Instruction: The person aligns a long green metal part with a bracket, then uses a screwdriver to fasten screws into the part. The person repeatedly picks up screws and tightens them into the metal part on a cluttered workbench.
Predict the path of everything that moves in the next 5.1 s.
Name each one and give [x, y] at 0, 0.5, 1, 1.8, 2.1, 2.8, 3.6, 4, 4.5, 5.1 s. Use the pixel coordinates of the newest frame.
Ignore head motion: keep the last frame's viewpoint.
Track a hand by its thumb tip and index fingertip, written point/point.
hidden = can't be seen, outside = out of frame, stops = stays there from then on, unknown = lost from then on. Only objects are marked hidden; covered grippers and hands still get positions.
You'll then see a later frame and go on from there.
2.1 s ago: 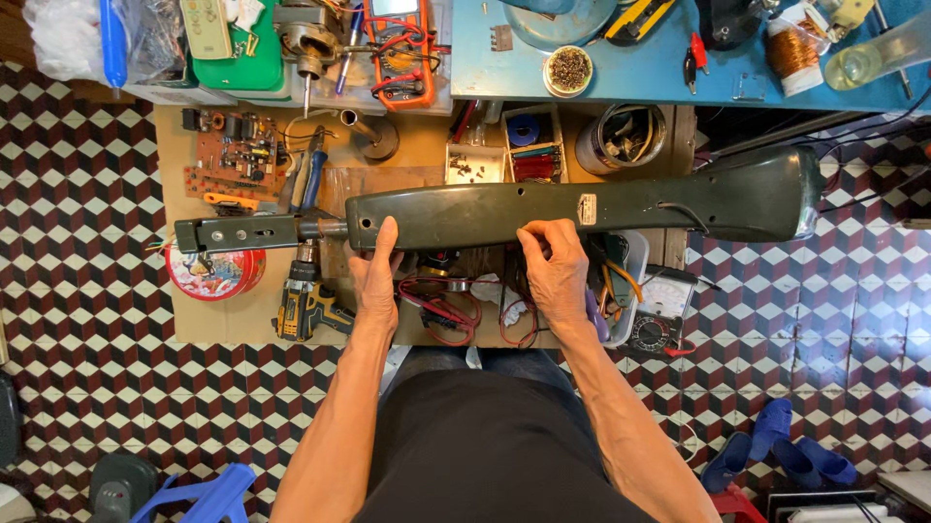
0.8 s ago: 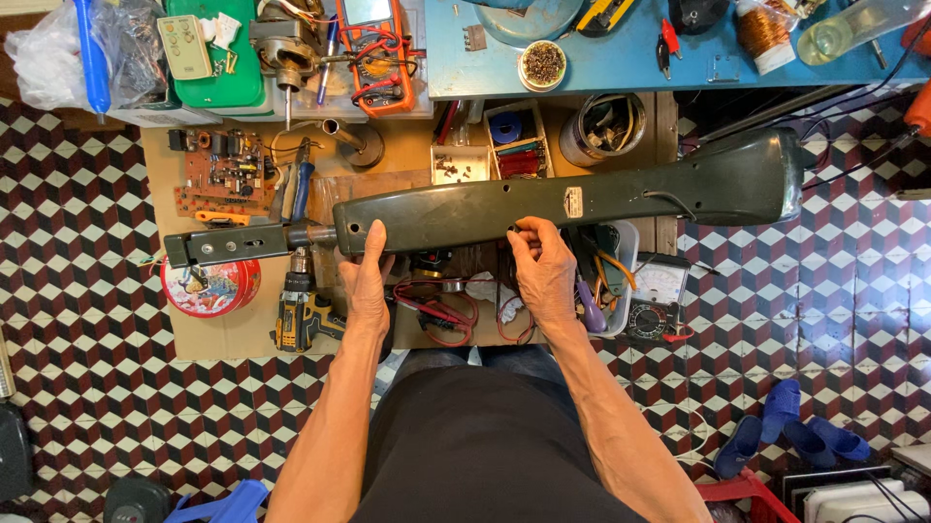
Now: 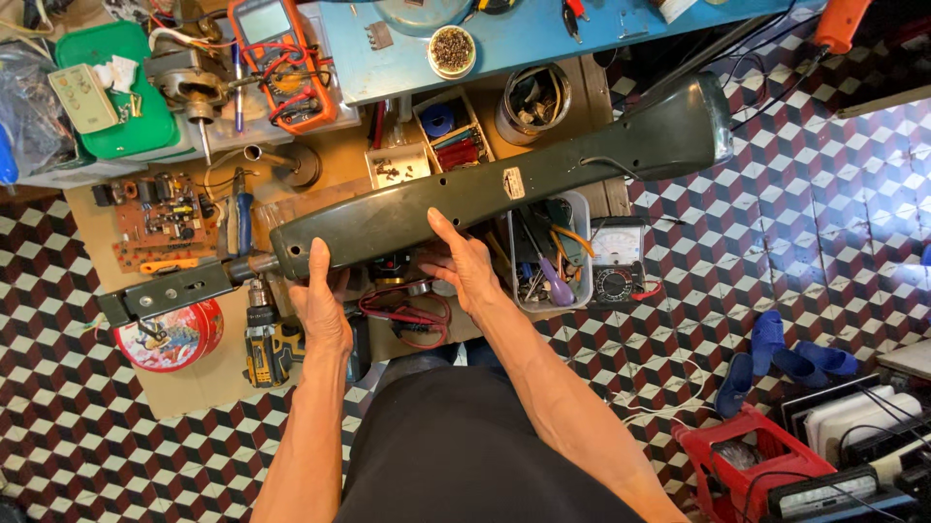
purple-handled screwdriver: [545, 267] [545, 267] [545, 267] [552, 256] [578, 255] [474, 218] [476, 215] [472, 220] [451, 222] [473, 207]
left hand: [320, 247]/[312, 239] [381, 305]/[361, 290] [438, 248]/[435, 166] [431, 247]/[418, 168] [431, 248]/[421, 172] stops
right hand: [440, 222]/[432, 228] [437, 215]/[430, 220] [444, 216]/[434, 223] [559, 283]/[572, 268] [586, 262]/[605, 249] [461, 220]/[473, 192] [445, 225]/[475, 206] [448, 230]/[470, 207] [441, 230]/[441, 210] [444, 213]/[474, 202]

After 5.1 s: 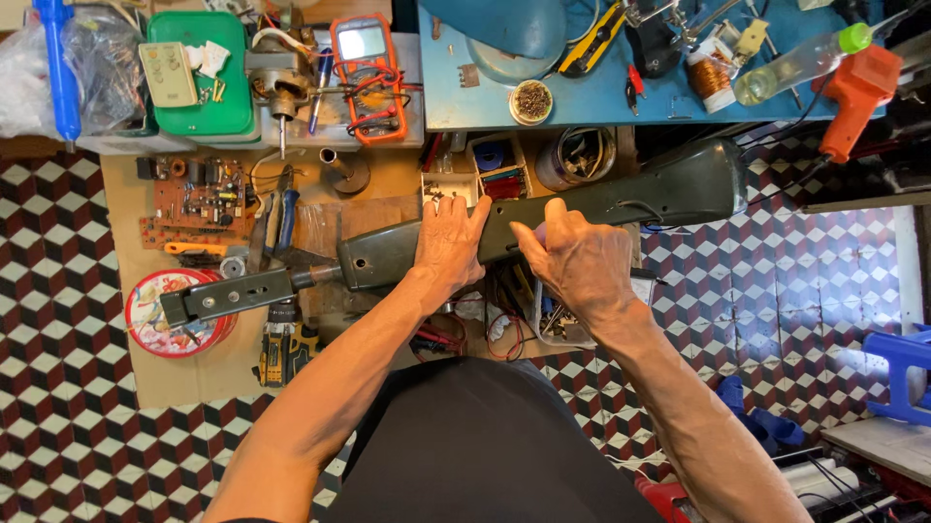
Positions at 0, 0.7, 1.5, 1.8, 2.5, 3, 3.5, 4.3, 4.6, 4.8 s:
long dark green metal part: [503, 228] [498, 218] [490, 216] [492, 216] [520, 208] stops
purple-handled screwdriver: [537, 235] hidden hidden hidden [550, 231] [543, 235] [549, 235] [564, 226] [556, 233] [564, 228]
left hand: [475, 267]/[482, 199] [481, 259]/[488, 188] [480, 253]/[482, 183] [486, 258]/[483, 189] [493, 249]/[499, 184] stops
right hand: [517, 237]/[546, 231] [522, 229]/[552, 220] [529, 208]/[553, 197] [531, 208]/[552, 197] [548, 213]/[576, 202] [539, 228]/[563, 214] [534, 236]/[556, 203] [545, 229]/[566, 210] stops

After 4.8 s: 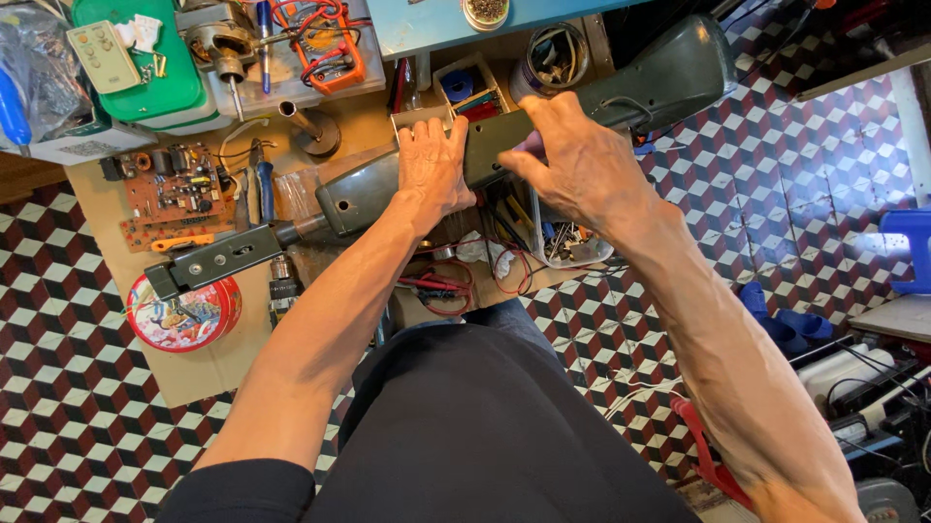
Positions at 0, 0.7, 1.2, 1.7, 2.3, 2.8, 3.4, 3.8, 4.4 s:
purple-handled screwdriver: [529, 144] [509, 151] [508, 162] [514, 154] [504, 154] [521, 148] [513, 158] [511, 164] [526, 149]
right hand: [513, 149]/[534, 127] [497, 157]/[513, 114] [498, 153]/[521, 138] [511, 151]/[541, 140] [491, 162]/[521, 139] [497, 153]/[535, 142] [510, 148]/[549, 151] [503, 149]/[541, 149] [511, 156]/[546, 143]

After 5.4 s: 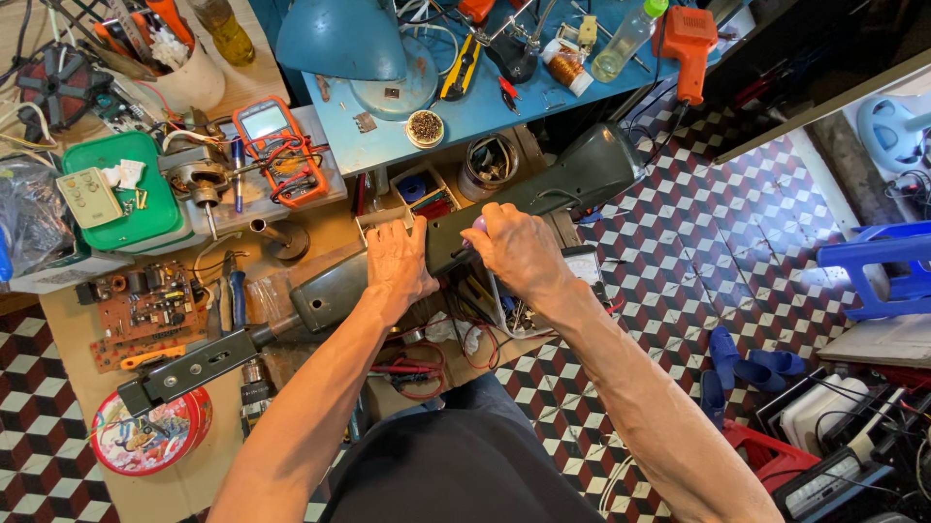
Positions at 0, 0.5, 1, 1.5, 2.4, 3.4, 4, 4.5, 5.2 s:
long dark green metal part: [447, 241] [441, 243] [448, 249] [449, 238] [446, 256] [432, 266] [440, 260] stops
purple-handled screwdriver: [474, 232] [466, 245] hidden hidden [480, 256] [457, 275] stops
left hand: [433, 283]/[417, 223] [428, 286]/[418, 228] [426, 286]/[426, 219] [428, 275]/[433, 220] [440, 301]/[417, 229] [427, 308]/[396, 241] [417, 304]/[395, 248] [411, 304]/[393, 249] [408, 305]/[391, 247]
right hand: [464, 233]/[487, 226] [465, 262]/[465, 230] [463, 250]/[477, 228] [469, 255]/[478, 206] [483, 271]/[486, 249] [491, 268]/[463, 261] [492, 271]/[470, 258] [487, 274]/[465, 260] [492, 278]/[460, 265]

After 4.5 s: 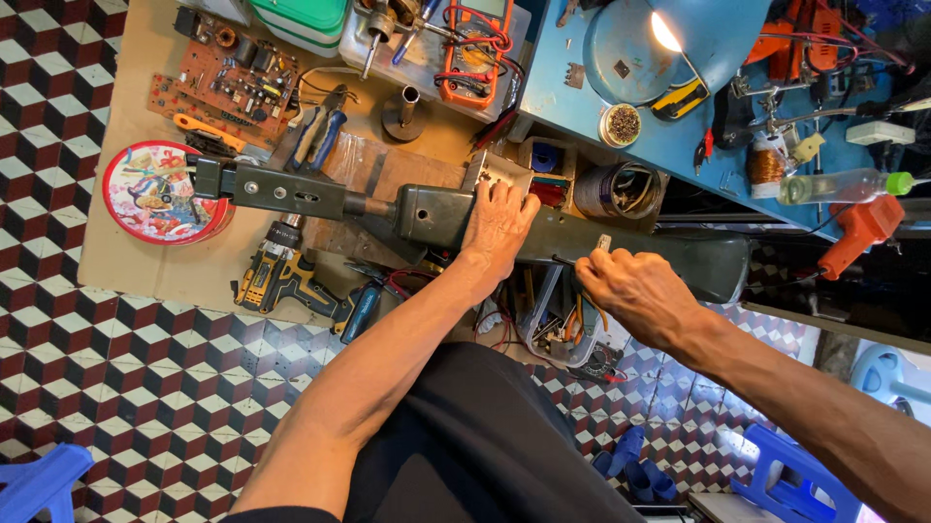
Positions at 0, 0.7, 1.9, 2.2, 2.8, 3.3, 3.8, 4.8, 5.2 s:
long dark green metal part: [554, 238] [560, 235] [567, 230] [567, 234] [556, 243] [558, 244] [577, 243] stops
purple-handled screwdriver: [570, 264] [577, 261] [600, 261] [620, 256] [646, 321] [655, 336] [647, 344] [649, 442] [647, 462]
left hand: [502, 255]/[526, 197] [503, 256]/[529, 196] [524, 256]/[553, 181] [521, 261]/[552, 188] [525, 276]/[558, 208] [526, 277]/[558, 210] [563, 284]/[587, 223] [559, 317]/[552, 322] [574, 340]/[561, 345]
right hand: [607, 285]/[594, 259] [609, 292]/[590, 261] [589, 274]/[614, 260] [603, 266]/[629, 244] [655, 321]/[677, 317] [686, 344]/[701, 343] [688, 361]/[685, 357] [688, 474]/[685, 467] [681, 498]/[676, 488]

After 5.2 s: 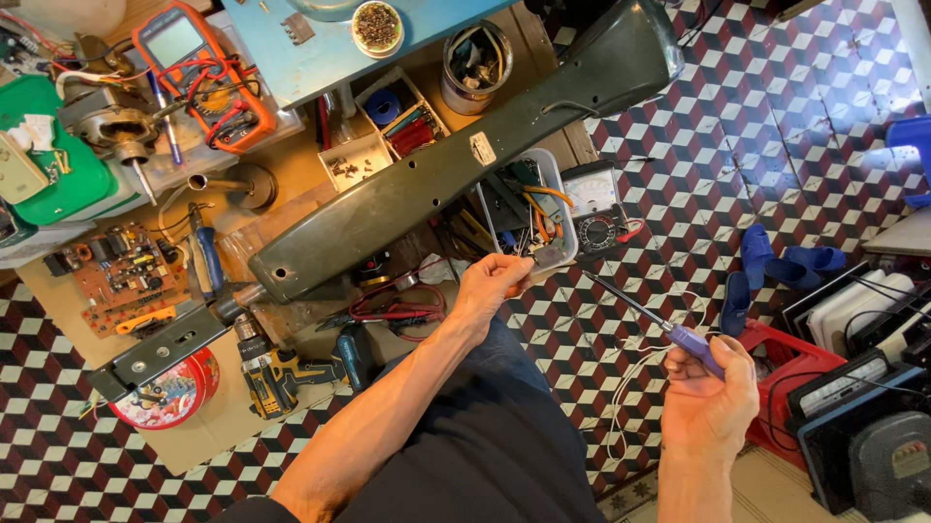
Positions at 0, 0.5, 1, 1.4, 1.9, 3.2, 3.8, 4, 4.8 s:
long dark green metal part: [423, 182] [423, 182] [426, 187] [426, 192] [434, 191] [423, 196] [433, 201] [435, 200] [432, 193]
purple-handled screwdriver: [671, 330] [600, 255] [475, 209] [439, 209] [431, 220] [438, 217] [437, 229] [455, 226] [451, 224]
left hand: [524, 259]/[522, 269] [619, 345]/[614, 288] [418, 240]/[395, 152] [416, 244]/[396, 164] [413, 243]/[398, 166] [416, 242]/[393, 164] [419, 246]/[400, 177] [421, 248]/[403, 172] [424, 245]/[400, 167]
right hand: [724, 348]/[719, 338] [638, 263]/[665, 245] [478, 212]/[494, 191] [434, 220]/[434, 195] [439, 230]/[446, 216] [426, 206]/[453, 197] [443, 236]/[443, 209] [437, 225]/[459, 206] [446, 238]/[459, 198]

